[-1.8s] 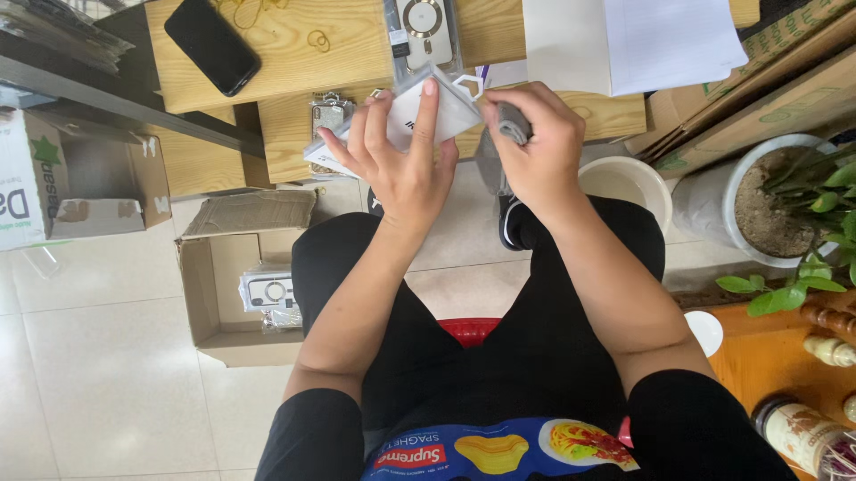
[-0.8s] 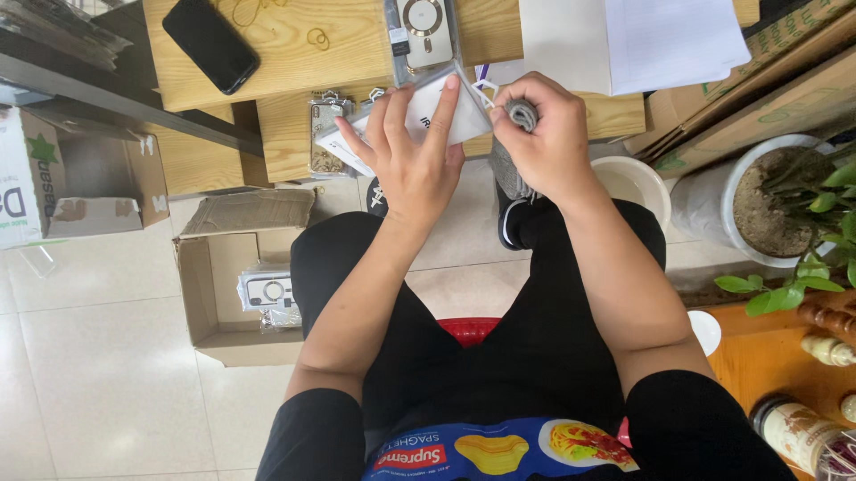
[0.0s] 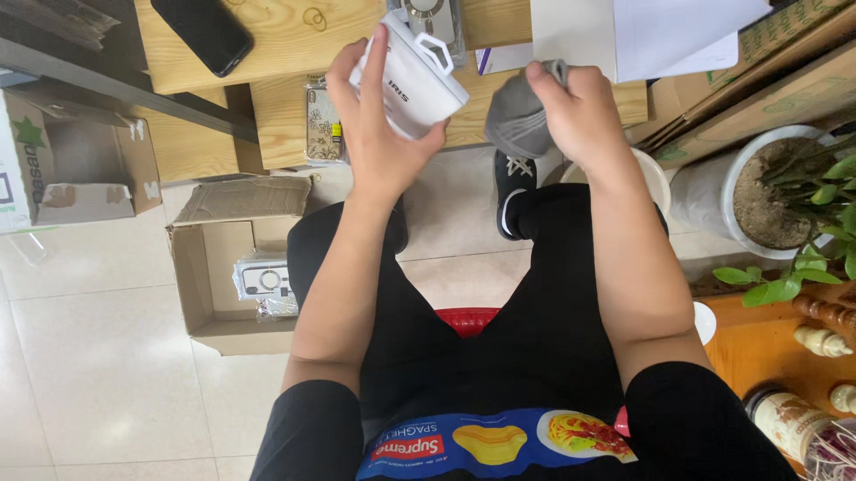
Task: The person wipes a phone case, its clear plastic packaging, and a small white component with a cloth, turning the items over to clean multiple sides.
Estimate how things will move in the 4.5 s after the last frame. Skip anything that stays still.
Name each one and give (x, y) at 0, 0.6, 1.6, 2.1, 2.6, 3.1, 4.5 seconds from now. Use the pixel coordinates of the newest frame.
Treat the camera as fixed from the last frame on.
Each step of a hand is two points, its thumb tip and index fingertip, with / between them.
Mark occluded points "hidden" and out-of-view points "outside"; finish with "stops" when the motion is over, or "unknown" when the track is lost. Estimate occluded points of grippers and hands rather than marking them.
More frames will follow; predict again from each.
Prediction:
blue phone case in clear IRIS packaging: (405, 88) (437, 116) (466, 105) (485, 127) (427, 109) stops
gray cloth: (519, 114) (504, 104) (546, 85) (524, 97) (489, 134) (491, 122) (512, 128)
left hand: (439, 122)/(377, 40) (467, 147)/(425, 65) (429, 114)/(405, 82) (509, 211)/(472, 77) (468, 151)/(415, 60) (465, 146)/(409, 58) (476, 135)/(420, 69)
right hand: (534, 71)/(567, 111) (536, 130)/(494, 93) (590, 104)/(564, 54) (574, 118)/(546, 72) (515, 148)/(473, 111) (515, 132)/(476, 96) (523, 119)/(489, 86)

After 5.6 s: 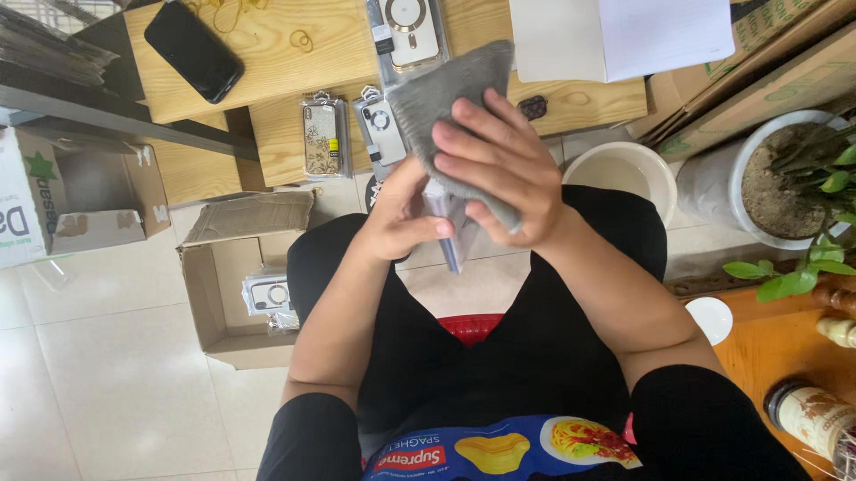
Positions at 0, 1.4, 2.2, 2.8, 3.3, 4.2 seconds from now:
blue phone case in clear IRIS packaging: (441, 203) (444, 195) (457, 212) (441, 176) (428, 179) (439, 179)
gray cloth: (448, 110) (499, 148) (501, 128) (482, 134) (465, 156) (491, 143)
left hand: (452, 231)/(460, 147) (458, 264)/(472, 145) (445, 266)/(478, 168) (474, 224)/(429, 114) (478, 230)/(420, 110) (471, 243)/(390, 122)
right hand: (469, 211)/(438, 164) (505, 194)/(477, 174) (509, 152)/(490, 146) (505, 168)/(464, 135) (487, 227)/(457, 187) (514, 141)/(471, 102)

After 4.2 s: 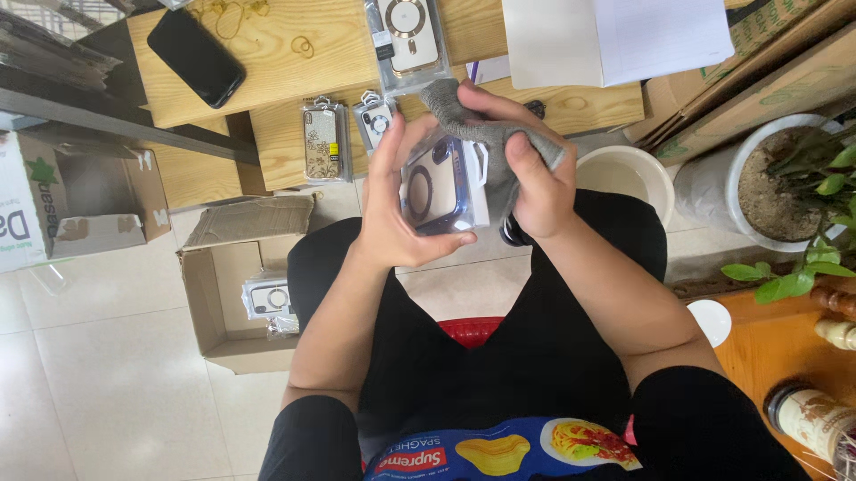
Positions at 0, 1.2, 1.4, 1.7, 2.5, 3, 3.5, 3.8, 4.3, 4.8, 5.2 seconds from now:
blue phone case in clear IRIS packaging: (440, 180) (369, 143) (367, 134) (394, 128) (385, 130) (436, 162) (359, 127) (343, 111) (426, 151) (320, 115) (288, 96)
gray cloth: (492, 144) (435, 111) (457, 164) (493, 119) (452, 134) (481, 86) (404, 169) (450, 207) (460, 106) (406, 172) (434, 180)
left hand: (472, 244)/(392, 124) (436, 159)/(342, 92) (423, 153)/(311, 87) (448, 166)/(337, 89) (436, 149)/(314, 74) (383, 129)/(379, 97) (314, 109)/(321, 85) (296, 101)/(298, 75) (372, 115)/(372, 81) (253, 114)/(285, 79) (220, 121)/(276, 50)
right hand: (515, 143)/(472, 105) (452, 171)/(433, 148) (470, 164)/(445, 150) (539, 102)/(502, 85) (477, 167)/(443, 125) (492, 138)/(481, 82) (430, 242)/(400, 207) (495, 201)/(485, 207) (474, 171)/(453, 101) (442, 216)/(399, 181) (482, 162)/(464, 150)

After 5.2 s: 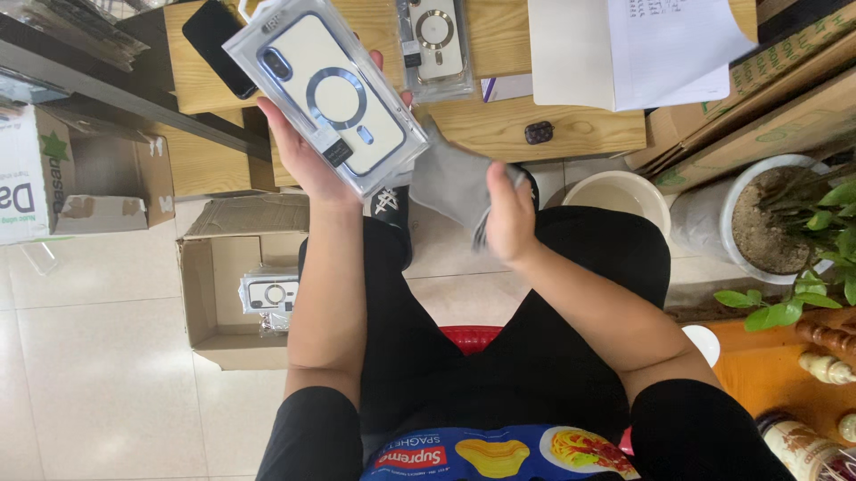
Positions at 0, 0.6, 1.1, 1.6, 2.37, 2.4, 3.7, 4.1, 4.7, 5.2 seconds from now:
blue phone case in clear IRIS packaging: (328, 91) (459, 169) (444, 137) (356, 96) (448, 148) (446, 145) (443, 146) (397, 118) (387, 117) (435, 148)
gray cloth: (452, 184) (489, 94) (442, 153) (422, 177) (466, 114) (457, 114) (462, 91) (409, 148) (474, 158) (447, 100)
left hand: (262, 108)/(322, 47) (433, 159)/(480, 130) (396, 143)/(444, 120) (298, 101)/(371, 60) (420, 125)/(472, 102) (414, 122)/(467, 99) (434, 116)/(440, 76) (387, 97)/(375, 63) (379, 86)/(342, 56) (409, 104)/(420, 72)
right hand: (501, 171)/(483, 159) (458, 184)/(464, 98) (416, 246)/(389, 188) (462, 221)/(413, 192) (435, 201)/(428, 127) (430, 206)/(421, 133) (462, 163)/(446, 94) (412, 211)/(390, 161) (538, 125)/(513, 121) (459, 163)/(433, 107)

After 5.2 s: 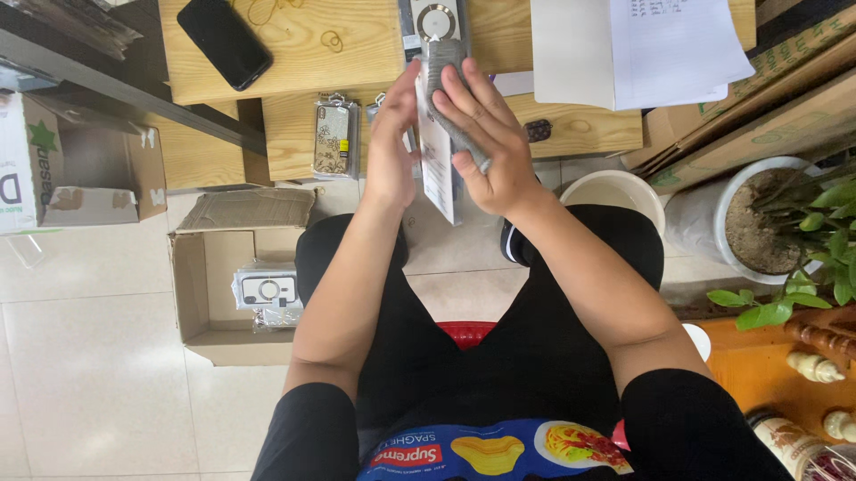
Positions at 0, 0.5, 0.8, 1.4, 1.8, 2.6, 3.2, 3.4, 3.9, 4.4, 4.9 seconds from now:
blue phone case in clear IRIS packaging: (435, 144) (449, 143) (448, 160) (430, 141) (358, 99) (429, 162) (324, 98) (337, 100) (369, 112) (356, 112) (356, 118)
gray cloth: (449, 96) (467, 90) (458, 103) (442, 128) (417, 172) (445, 117) (428, 186) (473, 158) (450, 134) (427, 149) (445, 122)
left hand: (410, 100)/(421, 67) (432, 130)/(434, 78) (449, 133)/(464, 89) (412, 109)/(412, 63) (319, 71)/(346, 71) (398, 102)/(458, 86) (235, 94)/(299, 45) (259, 86)/(324, 62) (298, 103)/(364, 81) (285, 117)/(339, 91) (288, 129)/(337, 98)
right hand: (460, 161)/(435, 104) (477, 142)/(452, 87) (461, 165)/(442, 104) (446, 189)/(423, 143) (426, 225)/(407, 202) (420, 198)/(400, 123) (444, 192)/(421, 164) (515, 162)/(488, 167) (437, 200)/(427, 145) (436, 222)/(419, 163) (450, 167)/(445, 119)

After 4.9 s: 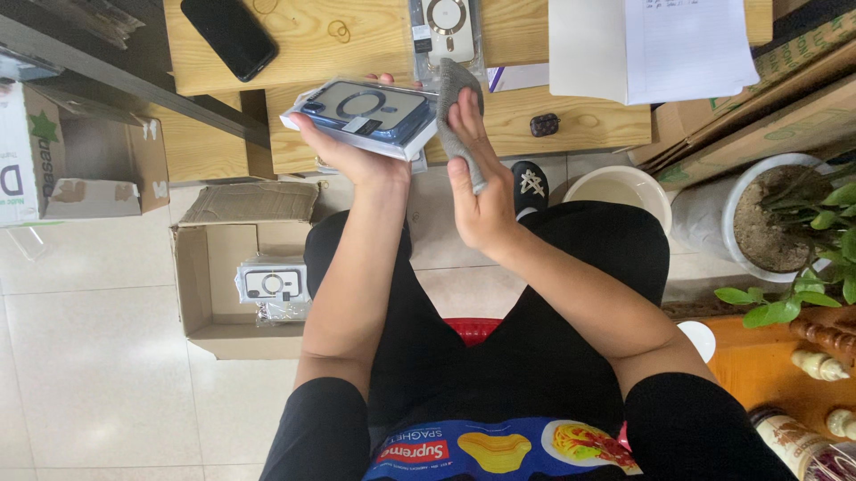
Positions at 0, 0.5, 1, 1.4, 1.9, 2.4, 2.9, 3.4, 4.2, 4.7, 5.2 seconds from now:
blue phone case in clear IRIS packaging: (364, 112) (354, 115) (419, 85) (389, 111) (458, 157) (412, 116) (425, 127) (464, 160) (395, 116) (462, 160) (428, 147)
gray cloth: (456, 118) (449, 130) (508, 121) (460, 149) (487, 84) (433, 169) (528, 115) (485, 104) (417, 196) (491, 96) (419, 163)
left hand: (294, 123)/(345, 92) (284, 132)/(336, 90) (352, 78)/(343, 52) (344, 83)/(412, 49) (418, 105)/(471, 75) (341, 74)/(409, 34) (376, 90)/(429, 55) (441, 127)/(478, 102) (322, 70)/(413, 42) (447, 117)/(489, 120) (371, 86)/(443, 77)
right hand: (460, 164)/(456, 115) (454, 170)/(448, 123) (497, 129)/(498, 98) (486, 151)/(463, 121) (462, 158)/(467, 80) (402, 252)/(377, 204) (572, 132)/(551, 109) (469, 189)/(458, 117) (417, 270)/(383, 237) (508, 184)/(467, 107) (417, 251)/(379, 198)

